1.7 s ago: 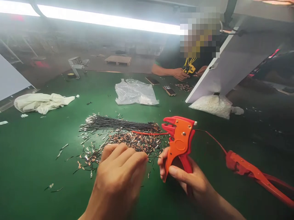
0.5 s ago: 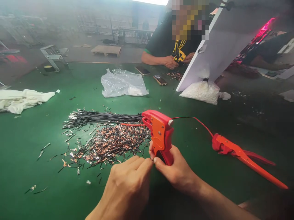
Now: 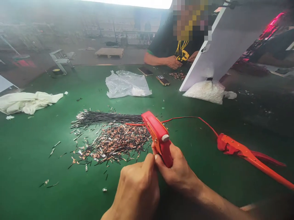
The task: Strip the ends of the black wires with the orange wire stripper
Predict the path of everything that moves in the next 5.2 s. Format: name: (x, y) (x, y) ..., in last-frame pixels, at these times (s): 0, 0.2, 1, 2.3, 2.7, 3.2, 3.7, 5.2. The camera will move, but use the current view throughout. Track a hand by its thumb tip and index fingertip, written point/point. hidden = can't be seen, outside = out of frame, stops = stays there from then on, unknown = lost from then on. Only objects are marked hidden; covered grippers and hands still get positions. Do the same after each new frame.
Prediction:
orange wire stripper: (160, 139) (156, 139) (170, 124) (156, 134) (156, 135) (156, 135) (149, 142) (157, 147)
left hand: (149, 165)/(156, 174) (147, 162)/(154, 170) (141, 149)/(146, 151) (148, 169)/(158, 169) (152, 168)/(161, 166) (152, 170)/(158, 172) (159, 186)/(158, 197) (139, 149)/(138, 147)
right hand: (158, 158)/(152, 152) (157, 158)/(152, 149) (156, 139)/(160, 134) (161, 173)/(143, 146) (159, 166)/(144, 142) (157, 168)/(144, 146) (161, 179)/(139, 156) (157, 180)/(149, 171)

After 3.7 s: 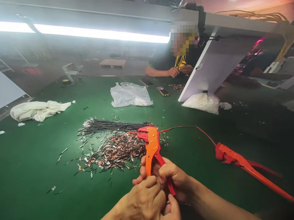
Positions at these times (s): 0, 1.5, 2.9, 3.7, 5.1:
orange wire stripper: (153, 150) (160, 155) (155, 153) (169, 140) (164, 163)
left hand: (162, 194)/(161, 205) (144, 156)/(144, 153) (144, 157)/(149, 161) (151, 166)/(159, 166) (126, 148)/(132, 150)
right hand: (164, 185)/(144, 162) (161, 185)/(153, 176) (149, 163)/(155, 172) (158, 156)/(157, 151) (166, 192)/(153, 180)

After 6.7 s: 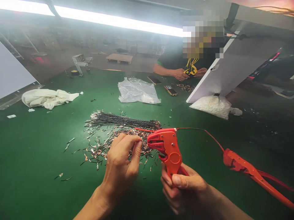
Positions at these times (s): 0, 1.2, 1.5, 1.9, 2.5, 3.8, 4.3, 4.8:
orange wire stripper: (174, 158) (179, 139) (180, 140) (176, 144) (178, 138) (170, 152) (173, 154) (169, 153)
short black wire: (144, 140) (159, 155) (162, 159) (163, 160) (160, 152) (153, 149) (157, 154) (156, 153)
left hand: (138, 143)/(141, 145) (144, 149)/(148, 151) (154, 159)/(157, 163) (156, 162)/(157, 169) (151, 160)/(158, 157) (145, 156)/(151, 153) (149, 159)/(156, 158) (151, 158)/(156, 159)
right hand: (174, 179)/(171, 185) (173, 153)/(169, 148) (169, 153)/(169, 146) (168, 157)/(166, 154) (169, 152)/(167, 147) (188, 187)/(165, 177) (185, 181)/(170, 185) (172, 160)/(169, 178)

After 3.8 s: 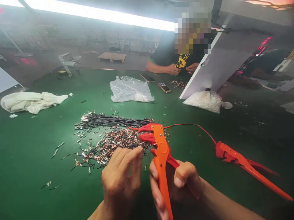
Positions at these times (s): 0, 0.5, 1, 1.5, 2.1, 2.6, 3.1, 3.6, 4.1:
orange wire stripper: (162, 151) (165, 152) (161, 151) (159, 143) (171, 139) (162, 142) (168, 144) (167, 152) (167, 160)
short black wire: (145, 149) (150, 154) (149, 152) (149, 151) hidden hidden hidden (133, 139) (133, 138)
left hand: (137, 156)/(143, 153) (142, 159)/(148, 158) (143, 158)/(148, 159) (142, 157)/(147, 158) (152, 163)/(156, 165) (137, 148)/(139, 148) (134, 152)/(138, 147) (126, 147)/(131, 143) (124, 145)/(130, 141)
right hand: (180, 185)/(157, 177) (177, 179)/(162, 184) (165, 158)/(162, 178) (161, 150)/(156, 162) (161, 158)/(160, 151) (164, 159)/(157, 154) (172, 173)/(157, 160) (175, 187)/(156, 174) (176, 195)/(156, 181)

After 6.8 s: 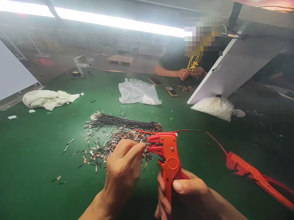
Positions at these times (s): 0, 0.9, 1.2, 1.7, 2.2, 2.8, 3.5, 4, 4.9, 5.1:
orange wire stripper: (171, 164) (172, 165) (170, 165) (168, 163) (170, 162) (168, 162) (169, 164) (171, 163) (170, 163) (167, 157)
left hand: (140, 149)/(146, 147) (137, 149)/(144, 147) (138, 148)/(144, 146) (138, 148)/(143, 147) (140, 148)/(144, 146) (138, 147)/(142, 146) (136, 149)/(141, 145) (135, 147)/(142, 144) (132, 147)/(140, 144) (133, 145)/(139, 145)
right hand: (176, 185)/(164, 191) (173, 183)/(166, 191) (171, 185)/(167, 192) (170, 184)/(170, 191) (170, 184)/(171, 189) (171, 181)/(154, 178) (174, 177)/(152, 168) (173, 184)/(160, 187) (172, 185)/(172, 196) (166, 177)/(171, 187)

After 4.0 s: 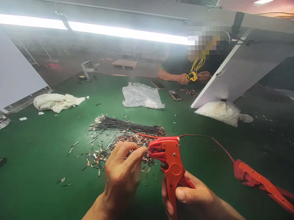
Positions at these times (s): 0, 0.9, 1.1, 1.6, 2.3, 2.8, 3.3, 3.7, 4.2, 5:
orange wire stripper: (175, 170) (174, 170) (171, 163) (175, 166) (157, 186) stops
short black wire: (148, 149) (146, 148) (145, 147) (142, 144) (146, 148) (156, 158) (159, 166) (157, 160) (158, 153) (156, 154)
left hand: (138, 152)/(145, 149) (135, 151)/(143, 148) (136, 149)/(143, 149) (137, 148)/(139, 149) (141, 151)/(144, 154) (148, 159)/(150, 166) (157, 167)/(157, 176) (150, 164)/(153, 170) (145, 161)/(148, 170) (145, 156)/(149, 158)
right hand: (177, 192)/(164, 194) (176, 193)/(176, 205) (170, 184)/(175, 195) (183, 196)/(168, 191) (160, 201)/(161, 175) (164, 174)/(162, 159) (164, 168)/(160, 171) (163, 160)/(160, 165) (168, 150)/(162, 152) (165, 151)/(162, 152)

